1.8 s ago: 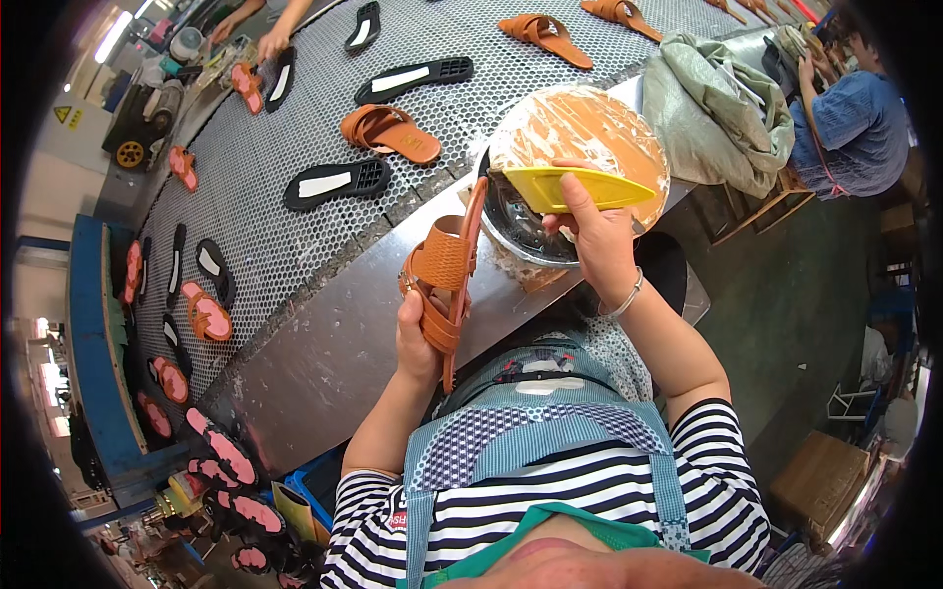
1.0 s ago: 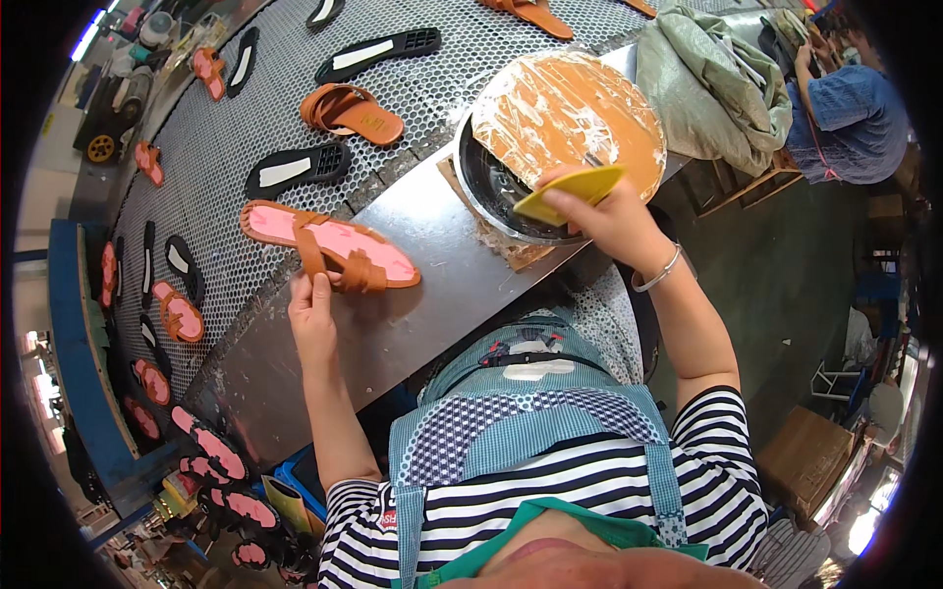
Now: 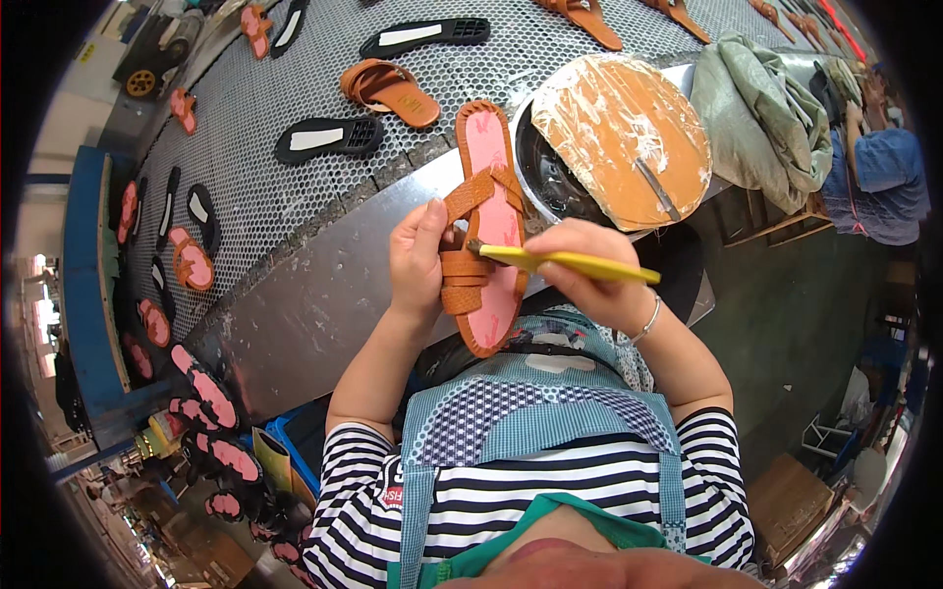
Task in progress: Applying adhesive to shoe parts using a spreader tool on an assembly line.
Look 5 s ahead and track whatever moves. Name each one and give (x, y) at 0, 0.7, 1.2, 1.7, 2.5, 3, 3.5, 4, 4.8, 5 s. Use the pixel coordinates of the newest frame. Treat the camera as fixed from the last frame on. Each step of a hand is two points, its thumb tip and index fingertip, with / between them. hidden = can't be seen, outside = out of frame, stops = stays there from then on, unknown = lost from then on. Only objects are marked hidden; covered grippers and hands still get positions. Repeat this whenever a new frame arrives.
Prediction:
yellow glue spreader brush: (569, 264) (535, 348) (543, 288) (607, 170) (624, 206) (635, 184) (643, 210) (640, 211) (595, 225) (576, 262)
brown sandal with pink underside: (485, 228) (436, 216) (466, 221) (494, 229) (236, 214) (244, 190) stops
brown sandal with pink underside: (390, 93) (390, 93) (390, 93) (390, 93) (390, 93) (390, 93) (335, 81) (491, 202) (520, 220) (513, 205)
left hand: (435, 201)/(457, 232) (422, 172)/(437, 205) (453, 214)/(467, 226) (486, 242)/(480, 254) (219, 222)/(232, 222) (327, 140)/(312, 127) (326, 127)/(281, 117) (427, 203)/(485, 198) (466, 205)/(522, 210) (456, 190)/(509, 194)
right hand: (541, 271)/(530, 245) (542, 344)/(508, 342) (542, 283)/(511, 270) (586, 169)/(579, 144) (605, 208)/(598, 189) (616, 187)/(609, 177) (629, 201)/(620, 198) (630, 204)/(619, 184) (571, 227)/(568, 200) (549, 267)/(547, 239)

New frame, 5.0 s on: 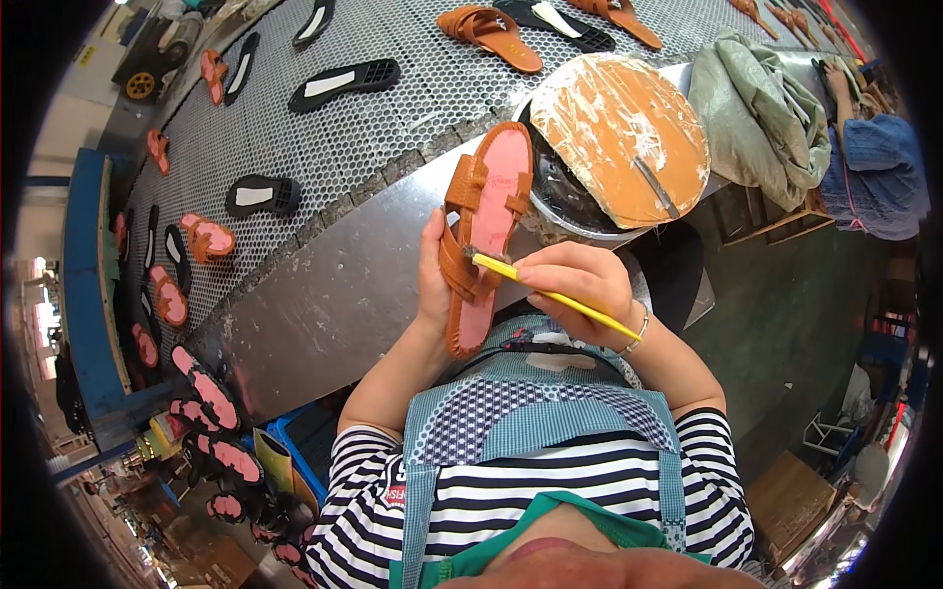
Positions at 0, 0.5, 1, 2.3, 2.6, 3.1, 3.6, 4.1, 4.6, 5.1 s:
yellow glue spreader brush: (554, 294) (550, 292) (538, 330) (613, 189) (623, 187) (634, 196) (595, 195) (571, 299) (572, 280) (580, 312)
brown sandal with pink underside: (483, 236) (480, 220) (469, 190) (512, 224) (435, 196) (422, 187) (518, 213) (501, 198) (500, 187) (498, 173)
left hand: (429, 209)/(487, 209) (426, 201)/(486, 204) (425, 169)/(468, 166) (458, 229)/(491, 221) (379, 218)/(445, 227) (369, 200)/(386, 213) (459, 213)/(474, 222) (450, 191)/(464, 204) (452, 178)/(466, 186) (449, 171)/(462, 181)
right hand: (527, 297)/(521, 273) (527, 290)/(520, 272) (528, 326)/(501, 313) (610, 177)/(597, 156) (605, 189)/(598, 175) (619, 192)/(613, 188) (576, 199)/(564, 175) (546, 304)/(531, 285) (550, 288)/(538, 271) (572, 308)/(548, 298)

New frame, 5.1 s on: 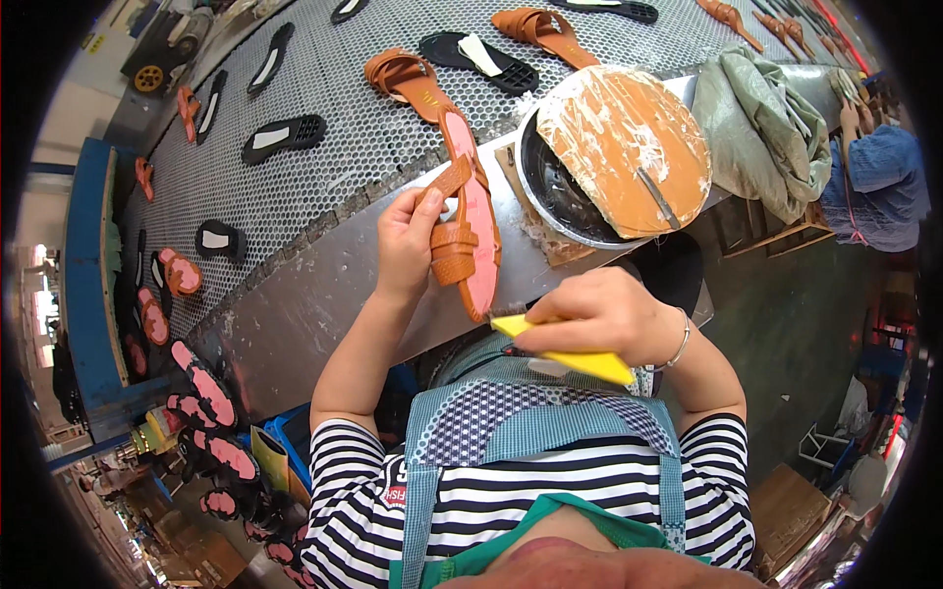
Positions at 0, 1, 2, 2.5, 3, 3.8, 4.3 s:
yellow glue spreader brush: (563, 349) (600, 209) (634, 197) (655, 186) (651, 219) (617, 235) (598, 266)
brown sandal with pink underside: (466, 218) (495, 226) (259, 196) stops
brown sandal with pink underside: (408, 84) (408, 84) (408, 84) (388, 72) (538, 194) (564, 197) (559, 179)
left hand: (433, 190)/(447, 200) (492, 241)/(495, 234) (332, 125)/(324, 107) (370, 97)/(331, 95) (455, 204)/(513, 194) (479, 204)/(538, 197) (471, 190)/(525, 183)
right hand: (555, 343)/(529, 335) (590, 205)/(577, 187) (621, 200)/(614, 189) (637, 187)/(629, 180) (636, 217)/(630, 193) (593, 235)/(594, 209) (576, 274)/(571, 248)

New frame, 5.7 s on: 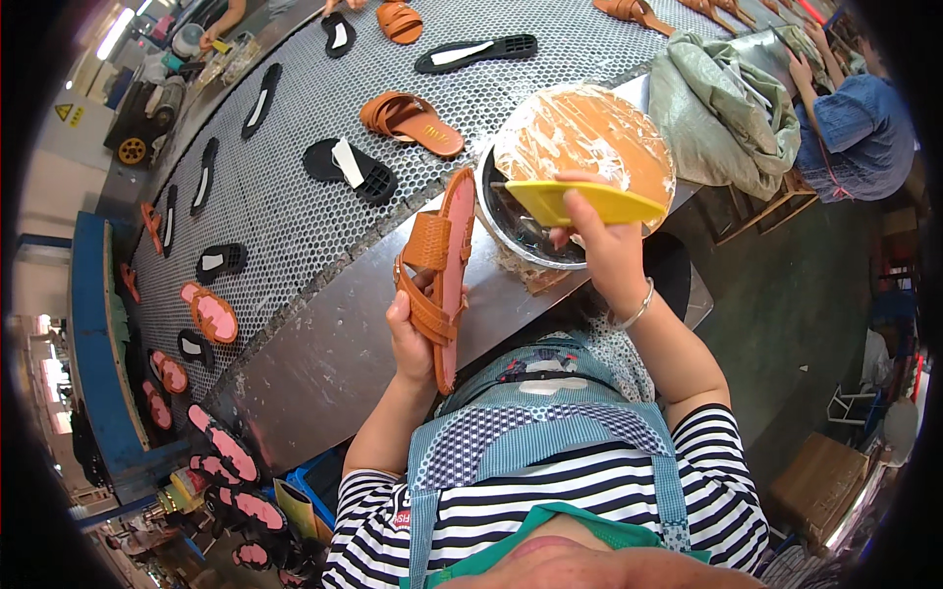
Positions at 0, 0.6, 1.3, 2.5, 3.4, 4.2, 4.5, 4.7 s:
yellow glue spreader brush: (584, 202) (589, 215) (605, 221) (564, 335) (567, 278) (587, 212) (593, 213) (602, 216)
brown sandal with pink underside: (438, 277) (458, 285) (397, 256) (469, 230) (494, 236) (407, 235) (261, 257) (263, 256)
left hand: (394, 288)/(438, 263) (399, 282)/(448, 273) (368, 271)/(383, 282) (430, 224)/(441, 245) (468, 249)/(478, 246) (368, 243)/(379, 249) (242, 263)/(252, 261) (241, 266)/(252, 263)
right hand: (567, 201)/(555, 186) (568, 218)/(555, 201) (589, 218)/(581, 219) (548, 339)/(527, 326) (552, 283)/(536, 270) (571, 223)/(559, 207) (580, 218)/(570, 201) (590, 219)/(580, 205)

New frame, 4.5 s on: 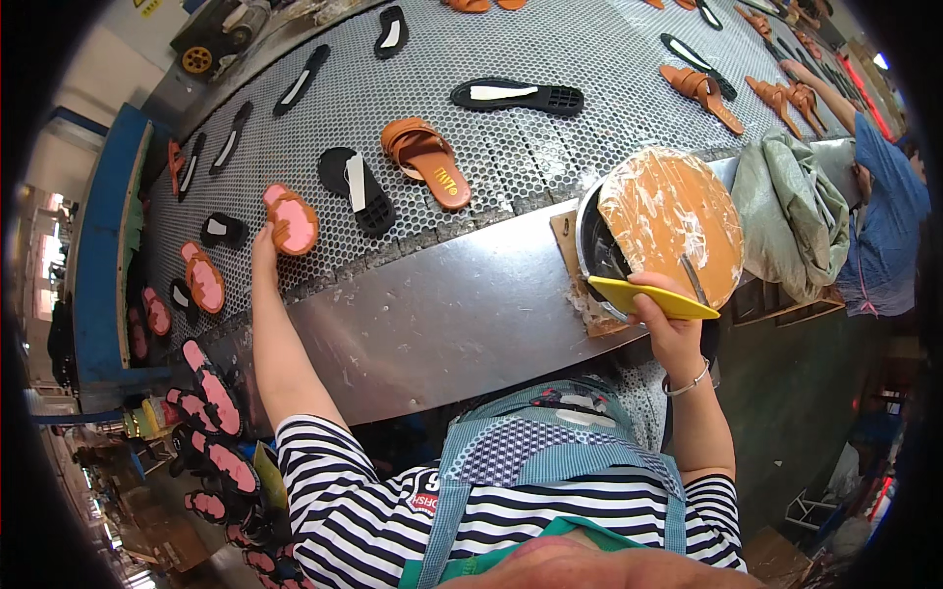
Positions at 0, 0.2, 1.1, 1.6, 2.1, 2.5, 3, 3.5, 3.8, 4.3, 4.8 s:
yellow glue spreader brush: (653, 299) (659, 302) (666, 297) (680, 303) (670, 317) (670, 323) (622, 384) (623, 396) (669, 357) (711, 264) (711, 266)
brown sandal with pink underside: (290, 219) (292, 218) (333, 217) stops
brown sandal with pink underside: (426, 161) (426, 161) (430, 176) (518, 302) (590, 330) (600, 320) (588, 280) (574, 252) (590, 265) (605, 288) (592, 297)
left hand: (268, 217)/(279, 217) (267, 219)/(279, 218) (432, 171)/(388, 149) (449, 273)/(505, 258) (523, 292)/(584, 299) (529, 282)/(587, 287) (512, 250)/(573, 253) (506, 220)/(547, 221) (520, 236)/(562, 238) (529, 273)/(564, 259) (501, 261)/(560, 273)
right hand: (638, 298)/(634, 278) (646, 301)/(642, 283) (653, 296)/(653, 279) (668, 296)/(661, 288) (654, 315)/(655, 289) (649, 324)/(659, 302) (602, 382)/(603, 368) (615, 396)/(601, 382) (647, 358)/(646, 340) (702, 260)/(694, 240) (700, 259)/(689, 244)

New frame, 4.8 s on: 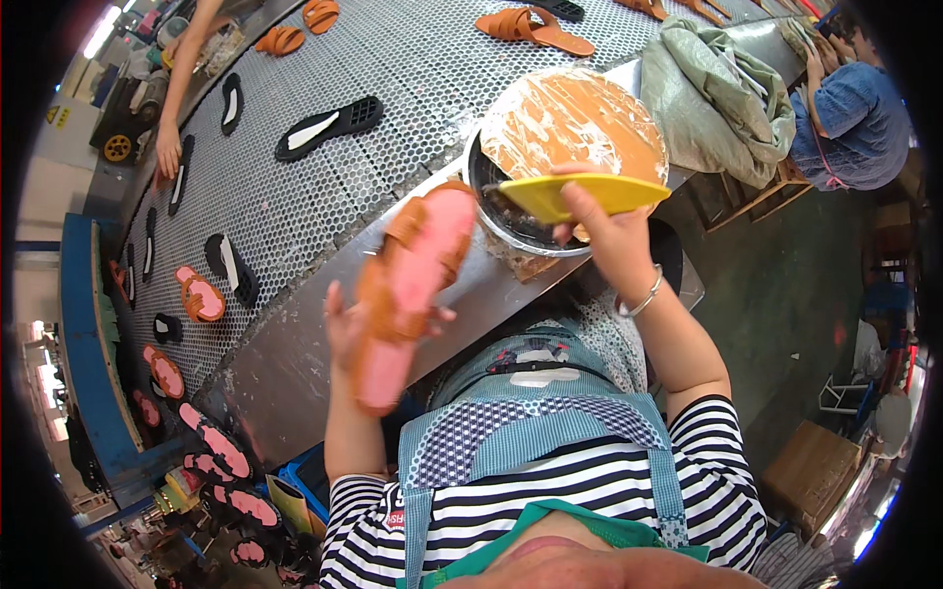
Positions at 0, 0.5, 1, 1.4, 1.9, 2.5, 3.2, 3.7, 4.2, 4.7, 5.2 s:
yellow glue spreader brush: (584, 194) (581, 200) (553, 230) (526, 292) (509, 314) (513, 355) (533, 267) (562, 195) (555, 223) (562, 228) (582, 226)
brown sandal with pink underside: (411, 292) (343, 254) (451, 267) (446, 256) (436, 249) (422, 233) (444, 258) (472, 274) (230, 251) (252, 232) (252, 232)
left hand: (338, 276)/(418, 258) (308, 267)/(328, 271) (401, 249)/(430, 253) (399, 236)/(418, 256) (390, 226)/(407, 246) (377, 207)/(394, 229) (415, 249)/(432, 249) (454, 262)/(455, 277) (211, 271)/(214, 265) (255, 188)/(259, 180) (410, 111)/(416, 85)
right hand: (562, 193)/(547, 177) (561, 212)/(556, 207) (534, 235)/(519, 210) (505, 305)/(491, 283) (498, 326)/(480, 311) (516, 348)/(484, 350) (515, 274)/(496, 257) (547, 194)/(537, 175) (535, 232)/(524, 212) (543, 237)/(531, 213) (562, 235)/(552, 213)

